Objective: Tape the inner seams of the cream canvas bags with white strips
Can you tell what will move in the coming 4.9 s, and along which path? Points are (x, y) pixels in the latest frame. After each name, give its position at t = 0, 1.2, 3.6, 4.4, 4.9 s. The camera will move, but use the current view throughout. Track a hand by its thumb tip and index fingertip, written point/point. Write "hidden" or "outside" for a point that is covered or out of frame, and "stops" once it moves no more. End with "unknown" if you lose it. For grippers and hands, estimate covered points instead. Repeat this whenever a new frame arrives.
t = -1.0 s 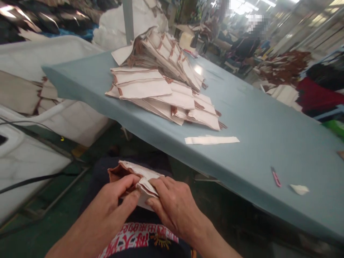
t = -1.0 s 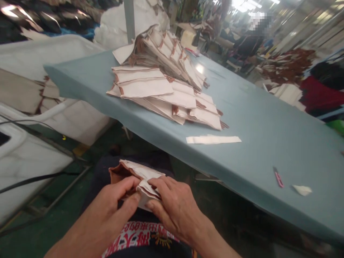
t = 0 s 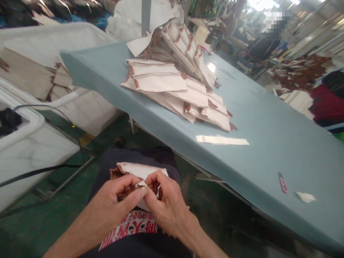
cream canvas bag with brown lining: (140, 178) (139, 185) (145, 177) (154, 166) (154, 166)
left hand: (145, 186)/(141, 200) (148, 172)/(145, 191) (178, 152)/(174, 156) (198, 144)/(195, 138) (203, 142)/(201, 136)
right hand: (141, 190)/(145, 192) (160, 190)/(158, 193) (210, 136)/(206, 140) (247, 133)/(240, 136) (257, 135)/(251, 135)

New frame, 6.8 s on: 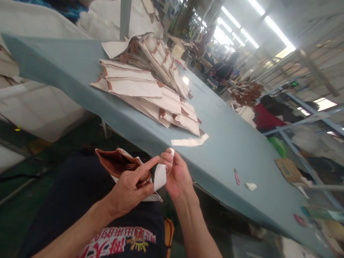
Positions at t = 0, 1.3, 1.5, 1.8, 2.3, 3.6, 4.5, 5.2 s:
cream canvas bag with brown lining: (125, 168) (125, 168) (125, 168) (105, 202) (96, 209) (104, 199) (101, 199) (107, 208)
white strip: (161, 174) (135, 174) (133, 172) (134, 175) (114, 189) (119, 184) (126, 182) (137, 205)
left hand: (154, 181)/(158, 158) (142, 178)/(143, 196) (134, 178)/(132, 195) (94, 174)/(96, 190) (85, 205)/(83, 219) (112, 178)/(117, 192) (121, 182)/(116, 194) (125, 186)/(123, 206)
right hand: (166, 146)/(171, 153) (146, 177)/(145, 173) (139, 167)/(134, 173) (137, 167)/(134, 180) (113, 183)/(117, 195) (115, 181)/(123, 188) (119, 182)/(124, 189) (125, 181)/(130, 196)

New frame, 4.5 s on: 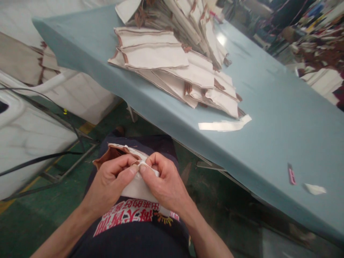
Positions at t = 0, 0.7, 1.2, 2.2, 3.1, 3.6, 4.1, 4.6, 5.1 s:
cream canvas bag with brown lining: (132, 172) (139, 181) (127, 178) (129, 195) (135, 190) (125, 203) (117, 211) (137, 202) (152, 196)
white strip: (146, 168) (157, 198) (150, 198) (139, 215) (138, 208) (136, 215) (133, 231) (131, 222) (145, 228)
left hand: (140, 167)/(137, 178) (144, 174)/(144, 194) (135, 169)/(142, 181) (131, 165)/(136, 179) (116, 171)/(139, 168) (115, 176)/(138, 169) (126, 173)/(114, 199) (136, 180)/(118, 201) (146, 191)/(123, 218)
right hand: (138, 167)/(145, 174) (141, 173)/(151, 184) unknown

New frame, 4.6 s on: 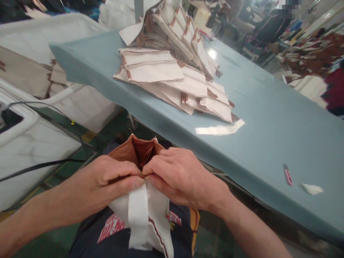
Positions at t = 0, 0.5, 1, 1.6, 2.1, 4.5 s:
cream canvas bag with brown lining: (144, 193) (154, 190) (161, 187) (165, 191) (150, 166) (183, 181)
white strip: (138, 214) (147, 220) (161, 203) (162, 198) (160, 179) (134, 231)
left hand: (142, 178)/(126, 197) (150, 187)/(131, 210) (162, 168)/(138, 188) (169, 163)/(136, 188) (159, 158)/(141, 182) (137, 193)/(144, 187)
right hand: (144, 177)/(146, 182) (139, 169)/(153, 180) (147, 151)/(156, 169) (140, 161)/(138, 163) (141, 178)/(157, 162) (214, 147)/(202, 146)

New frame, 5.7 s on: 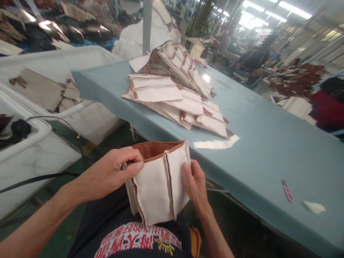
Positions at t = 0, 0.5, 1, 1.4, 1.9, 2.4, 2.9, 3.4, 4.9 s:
cream canvas bag with brown lining: (159, 183) (143, 195) (148, 194) (144, 194) (143, 196) (142, 195) (137, 199) (135, 202) (138, 204)
left hand: (144, 160)/(138, 174) (153, 177)/(137, 192) (149, 166)/(147, 179) (147, 173)/(146, 183) (143, 169)/(138, 185) (139, 169)/(132, 183) (139, 174)/(131, 191) (136, 170)/(138, 178) (129, 171)/(125, 188)
right hand: (184, 161)/(182, 165) (135, 199)/(135, 159) (157, 166)/(161, 176) (150, 168)/(159, 176) (149, 173)/(155, 174) (150, 175)/(153, 179) (136, 178)/(152, 180) (145, 175)/(151, 176) (146, 182)/(149, 184)

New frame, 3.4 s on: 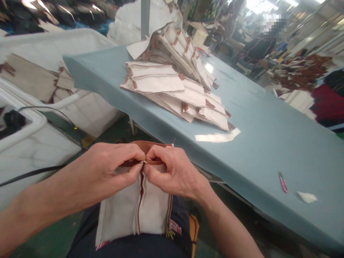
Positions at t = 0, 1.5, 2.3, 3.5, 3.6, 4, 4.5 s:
cream canvas bag with brown lining: (137, 195) (140, 197) (150, 200) (138, 198) (143, 196) (168, 178) (166, 190)
left hand: (137, 163)/(139, 171) (129, 164)/(126, 181) (145, 173)/(132, 188) unknown
right hand: (146, 168)/(152, 169) (148, 175)/(151, 177) (158, 166)/(166, 180) (168, 160)/(167, 164) (166, 163)/(168, 167) (171, 167)/(178, 177) (171, 167)/(179, 173)

